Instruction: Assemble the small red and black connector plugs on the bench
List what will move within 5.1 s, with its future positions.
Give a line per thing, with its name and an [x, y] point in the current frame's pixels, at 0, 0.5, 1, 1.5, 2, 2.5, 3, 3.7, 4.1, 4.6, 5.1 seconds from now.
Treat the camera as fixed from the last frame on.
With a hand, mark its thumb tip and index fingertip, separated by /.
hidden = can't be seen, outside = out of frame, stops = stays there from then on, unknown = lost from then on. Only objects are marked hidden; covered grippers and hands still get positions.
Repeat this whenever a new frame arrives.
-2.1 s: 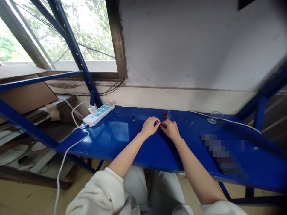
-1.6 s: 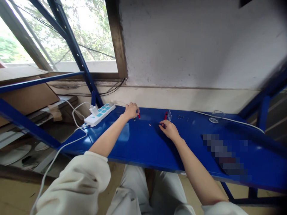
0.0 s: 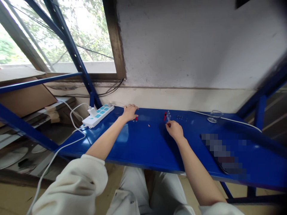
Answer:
red pen-shaped plug: [165, 118] [165, 118] [164, 117] [149, 120] [148, 118] [150, 119] [151, 117] [156, 117] [140, 117] stops
clear plastic cap: hidden hidden hidden [167, 118] [167, 118] [162, 117] [158, 118] [159, 119] hidden hidden hidden
left hand: [138, 115]/[139, 111] [161, 123]/[165, 114] [163, 119]/[164, 119] [149, 120]/[147, 120] [148, 119]/[147, 119] [149, 119]/[147, 118] [150, 118]/[148, 117] [153, 117]/[152, 116] [140, 115]/[140, 115] stops
right hand: [167, 125]/[167, 125] [166, 126]/[167, 122] [166, 125]/[166, 122] [165, 124]/[166, 120] [164, 125]/[164, 122] [165, 119]/[165, 118] [163, 118]/[163, 119] [162, 119]/[160, 117] [160, 123]/[158, 119] stops

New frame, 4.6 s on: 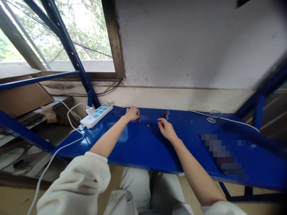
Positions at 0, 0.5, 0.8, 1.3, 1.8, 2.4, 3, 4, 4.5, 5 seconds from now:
black pen-shaped plug: [164, 116] [164, 116] [164, 116] [164, 116] [162, 117] [160, 117] [151, 123] [151, 119] [151, 119] [156, 121]
clear plastic cap: hidden hidden hidden hidden [167, 117] [167, 117] [167, 117] [158, 118] [159, 117] [158, 120]
left hand: [138, 117]/[139, 116] [137, 116]/[139, 116] [138, 117]/[139, 116] [146, 116]/[148, 110] [162, 120]/[166, 111] [160, 118]/[161, 117] [153, 123]/[152, 123] [150, 119]/[148, 119] [149, 119]/[149, 118] [154, 122]/[152, 121]
right hand: [159, 123]/[157, 120] [159, 123]/[157, 120] [159, 123]/[157, 120] [164, 123]/[163, 120] [169, 124]/[170, 121] [165, 124]/[167, 120] [163, 121]/[166, 118] [163, 117]/[163, 118] [163, 117]/[163, 118] [160, 119]/[160, 120]

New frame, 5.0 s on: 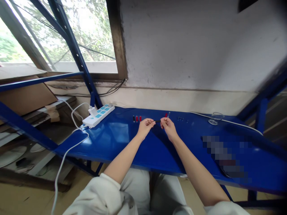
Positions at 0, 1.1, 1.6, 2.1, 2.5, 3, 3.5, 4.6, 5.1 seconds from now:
black pen-shaped plug: [157, 121] [143, 118] stops
red pen-shaped plug: [166, 115] [166, 115] [166, 115] [166, 115] [166, 117] [162, 117] [156, 119] [156, 119] [158, 120]
clear plastic cap: [169, 114] [169, 114] [169, 114] [169, 114] [169, 114] [169, 114] [169, 114] [162, 116] [162, 119]
left hand: [156, 123]/[154, 122] [143, 117]/[143, 116] [144, 117]/[143, 115] [163, 118]/[166, 111] [166, 118]/[167, 112] [160, 118]/[160, 117] [154, 121]/[154, 120] [154, 119]/[153, 119] [157, 121]/[156, 120]
right hand: [162, 120]/[161, 121] [161, 121]/[161, 120] [163, 122]/[161, 120] [168, 125]/[170, 120] [169, 127]/[168, 121] [165, 124]/[168, 119] [163, 120]/[166, 117] [167, 115]/[166, 116] [162, 117]/[162, 118]

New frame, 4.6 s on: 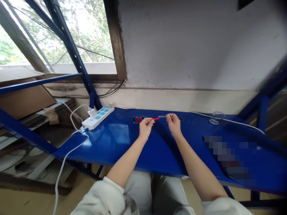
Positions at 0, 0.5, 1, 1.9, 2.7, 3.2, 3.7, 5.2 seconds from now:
red pen-shaped plug: [156, 119] [159, 120] [156, 117] [147, 120] [147, 119] [146, 119] [146, 119] hidden
left hand: [154, 120]/[153, 119] [157, 122]/[156, 121] [155, 115]/[157, 115] [146, 118]/[148, 119] [150, 113]/[152, 112] [152, 122]/[152, 126] [151, 123]/[151, 128] [148, 122]/[146, 115]
right hand: [168, 115]/[167, 117] [163, 118]/[162, 119] [162, 118]/[161, 117] [162, 120]/[160, 118] [162, 120]/[160, 118] [162, 121]/[160, 120] stops

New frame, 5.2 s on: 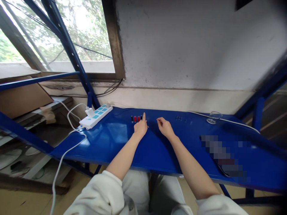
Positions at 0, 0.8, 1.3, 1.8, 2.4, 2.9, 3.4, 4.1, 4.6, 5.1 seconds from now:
red pen-shaped plug: hidden [153, 121] [152, 121] [149, 120] [154, 122] [152, 124] [158, 120] [163, 114] stops
left hand: [146, 121]/[145, 114] [151, 121]/[152, 120] [149, 119]/[150, 122] [146, 117]/[147, 120] [151, 121]/[151, 123] [151, 121]/[152, 122] [152, 124]/[153, 124] [152, 127]/[155, 127] [152, 127]/[155, 128] [146, 124]/[144, 115]
right hand: [158, 121]/[156, 120] [158, 118]/[158, 125] [156, 119]/[156, 123] [155, 123]/[154, 122] [155, 121]/[155, 120] [152, 126]/[152, 126] [157, 122]/[159, 123] [162, 116]/[163, 117] stops

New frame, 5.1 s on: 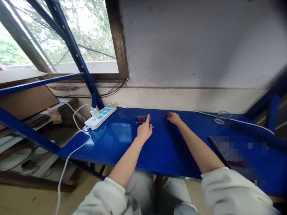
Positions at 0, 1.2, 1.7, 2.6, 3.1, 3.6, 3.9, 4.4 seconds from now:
black pen-shaped plug: [146, 119] [158, 122] [160, 123] [157, 123] [156, 123] [157, 124] [158, 124] [161, 123]
clear plastic cap: hidden [161, 122] [162, 122] [160, 122] [160, 118] [157, 119] [159, 120] hidden
left hand: [151, 125]/[149, 115] [156, 123]/[156, 121] [156, 123]/[157, 123] [152, 120]/[154, 127] [153, 119]/[154, 124] [156, 121]/[157, 123] stops
right hand: [168, 119]/[168, 118] [164, 119]/[163, 127] [164, 120]/[164, 126] [162, 122]/[161, 123] [166, 119]/[165, 121] [157, 124]/[158, 125] [157, 126]/[157, 126] [162, 125]/[163, 126]

